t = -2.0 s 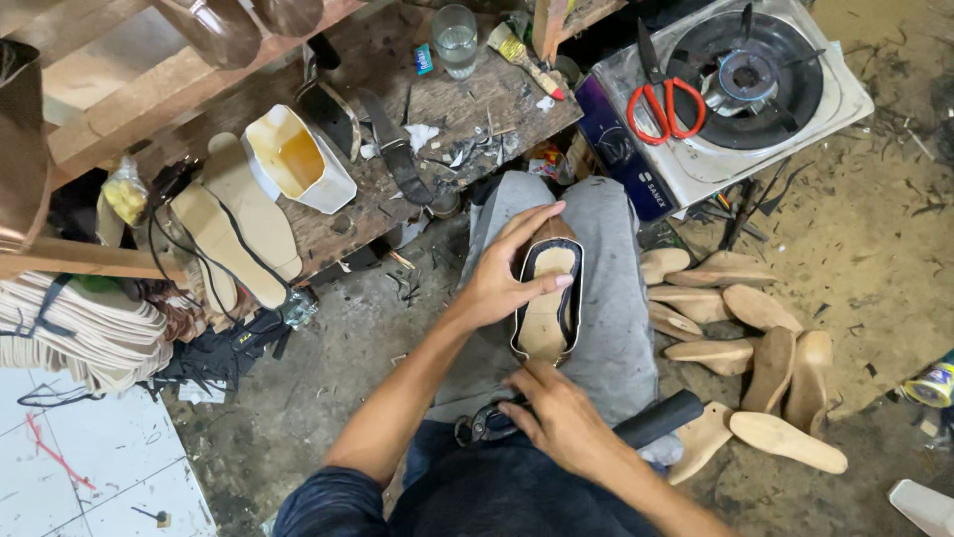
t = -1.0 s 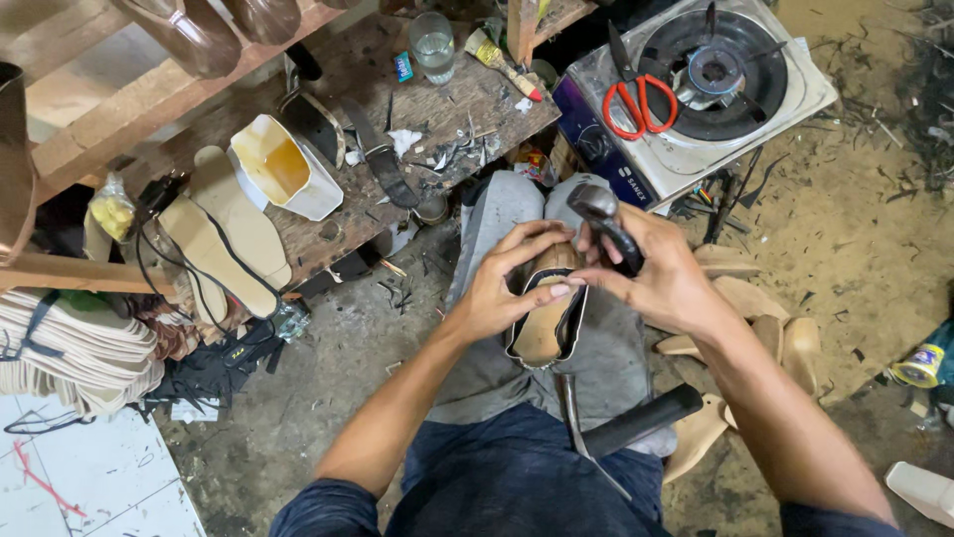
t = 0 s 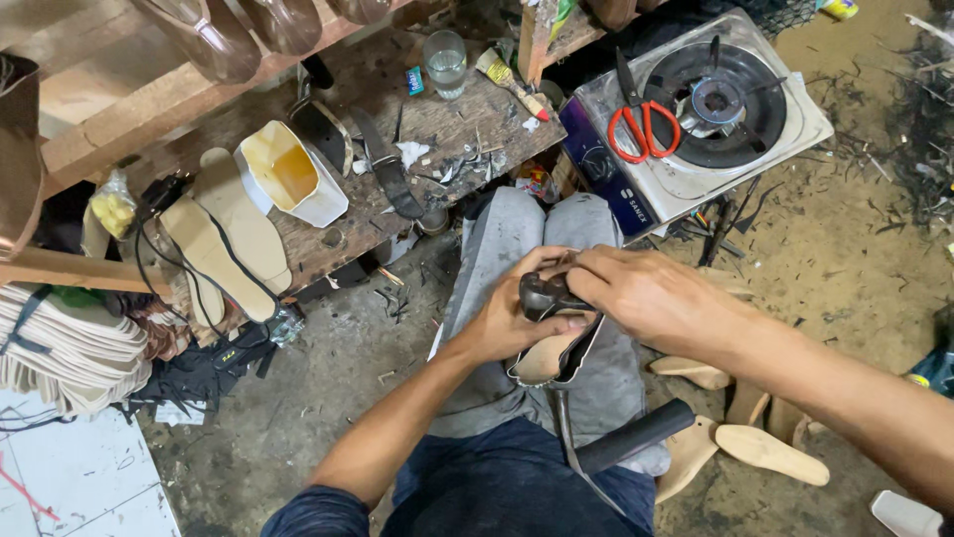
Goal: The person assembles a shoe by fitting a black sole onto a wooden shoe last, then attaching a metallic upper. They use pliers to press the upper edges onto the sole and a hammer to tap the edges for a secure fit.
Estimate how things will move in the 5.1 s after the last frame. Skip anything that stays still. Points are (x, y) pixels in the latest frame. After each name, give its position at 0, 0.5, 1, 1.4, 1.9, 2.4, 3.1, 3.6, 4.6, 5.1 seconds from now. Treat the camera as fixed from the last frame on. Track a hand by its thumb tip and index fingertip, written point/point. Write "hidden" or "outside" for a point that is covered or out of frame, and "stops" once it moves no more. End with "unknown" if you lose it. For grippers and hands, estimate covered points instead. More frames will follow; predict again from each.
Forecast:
wooden shoe last with metallic brown upper: (555, 328) (554, 330) (551, 323) (562, 194) (584, 213) (598, 237) (577, 172) (581, 175) (552, 308) (550, 311)
black-handled metal pliers: (555, 297) (595, 282) (563, 279) (665, 296) (674, 325) (713, 339) (610, 231) (626, 236) (557, 434) (557, 434)
left hand: (578, 329)/(576, 265) (581, 328)/(585, 284) (584, 327)/(588, 279) (583, 233)/(586, 157) (589, 259)/(613, 195) (606, 278)/(635, 219) (579, 202)/(600, 140) (583, 216)/(604, 151) (553, 278)/(560, 233) (553, 284)/(562, 243)
right hand: (601, 308)/(588, 288) (594, 312)/(595, 289) (583, 312)/(589, 283) (646, 312)/(637, 303) (659, 329)/(628, 327) (668, 331)/(651, 341) (590, 236)/(605, 239) (616, 272)/(640, 267) (580, 301)/(601, 265) (569, 287)/(566, 244)

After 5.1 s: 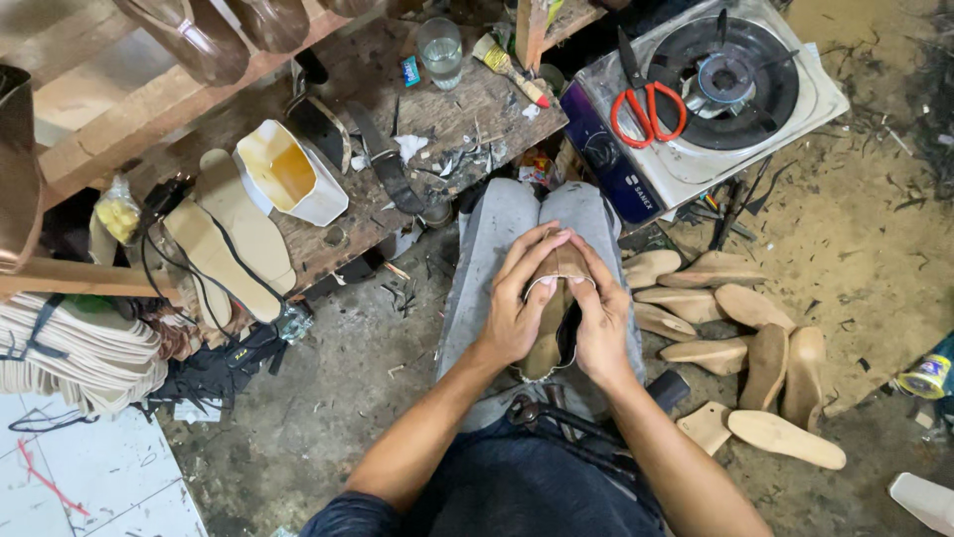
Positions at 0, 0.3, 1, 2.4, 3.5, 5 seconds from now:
wooden shoe last with metallic brown upper: (555, 303) (577, 228) (559, 285) (508, 225) (639, 243) (703, 107)
left hand: (555, 276)/(564, 233) (563, 252)/(579, 194) (548, 317)/(506, 248) (436, 195)/(453, 218) (529, 247)/(526, 190) (529, 234)/(509, 181)
right hand: (574, 277)/(569, 233) (583, 260)/(599, 194) (583, 332)/(599, 302) (579, 260)/(557, 200) (721, 278)/(658, 265) (749, 139)/(747, 131)

